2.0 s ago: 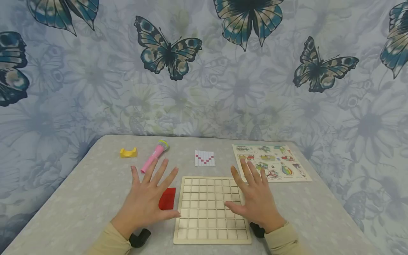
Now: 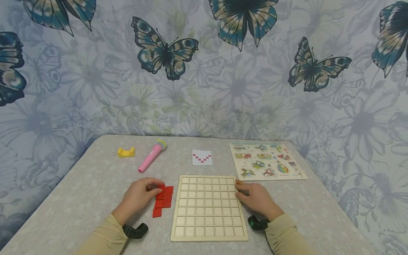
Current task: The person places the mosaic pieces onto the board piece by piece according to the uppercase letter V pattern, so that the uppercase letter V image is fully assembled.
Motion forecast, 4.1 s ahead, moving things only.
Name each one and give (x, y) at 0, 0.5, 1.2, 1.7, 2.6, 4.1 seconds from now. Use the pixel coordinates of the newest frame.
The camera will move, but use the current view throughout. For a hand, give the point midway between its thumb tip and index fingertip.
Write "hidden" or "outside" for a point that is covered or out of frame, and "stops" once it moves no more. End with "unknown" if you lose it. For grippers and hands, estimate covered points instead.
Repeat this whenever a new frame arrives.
red square mosaic tile: (161, 188) (170, 185) (210, 213) (210, 217) (210, 220) (209, 220)
left hand: (157, 187) (165, 184) (205, 210) (206, 215) (206, 218) (165, 188)

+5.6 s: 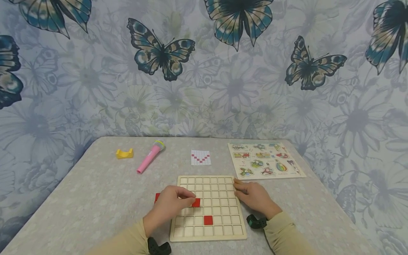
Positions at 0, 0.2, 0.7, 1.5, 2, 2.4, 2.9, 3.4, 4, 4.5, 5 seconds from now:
red square mosaic tile: (196, 203) (198, 206) (199, 209) stops
left hand: (190, 199) (193, 202) (193, 207) (193, 209) (179, 187) (157, 188) (153, 196) (153, 195) (153, 195) (152, 193) (156, 191)

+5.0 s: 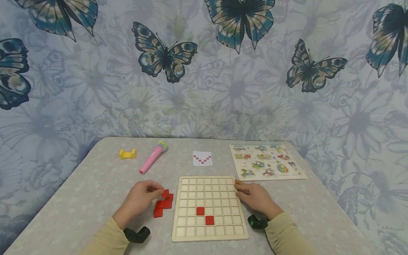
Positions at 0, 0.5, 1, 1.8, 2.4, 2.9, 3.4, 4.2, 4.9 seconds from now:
red square mosaic tile: (165, 193) (184, 196) (191, 201) stops
left hand: (158, 190) (177, 193) (185, 197) (186, 200) (170, 180) (164, 191) (164, 195) (162, 194) (162, 191)

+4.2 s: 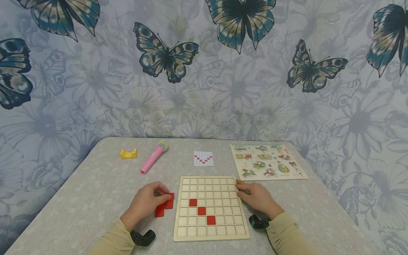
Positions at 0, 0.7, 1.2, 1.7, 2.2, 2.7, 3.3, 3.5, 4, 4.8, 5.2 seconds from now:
red square mosaic tile: (171, 196) (171, 194) (171, 194) (180, 192) (183, 194) stops
left hand: (164, 194) (163, 191) (164, 191) (173, 189) (177, 191) (179, 192) (179, 193) (179, 194) (171, 182) (165, 202) (165, 204)

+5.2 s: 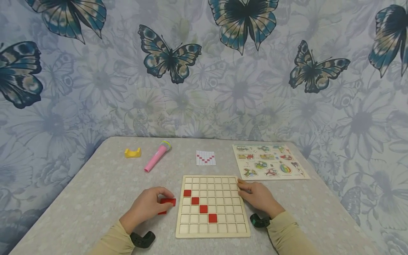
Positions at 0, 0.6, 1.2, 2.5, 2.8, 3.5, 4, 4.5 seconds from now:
red square mosaic tile: (172, 202) (172, 202) (172, 202) (199, 202) (214, 209) (223, 210) stops
left hand: (168, 201) (168, 202) (168, 202) (194, 204) (209, 210) (218, 212) (218, 211) (213, 197)

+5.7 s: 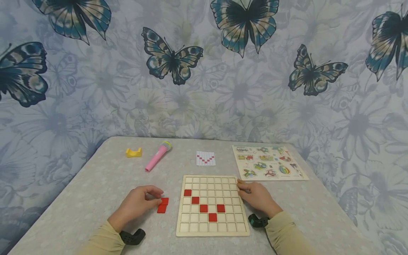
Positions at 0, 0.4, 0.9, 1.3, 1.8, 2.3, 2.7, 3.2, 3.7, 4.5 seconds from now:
red square mosaic tile: (164, 201) (165, 201) (166, 201) (166, 200) (166, 201) (170, 198) (188, 199) (221, 194) (228, 198) (229, 201)
left hand: (158, 198) (159, 199) (161, 201) (160, 200) (159, 198) (164, 196) (183, 195) (215, 191) (222, 196) (222, 199)

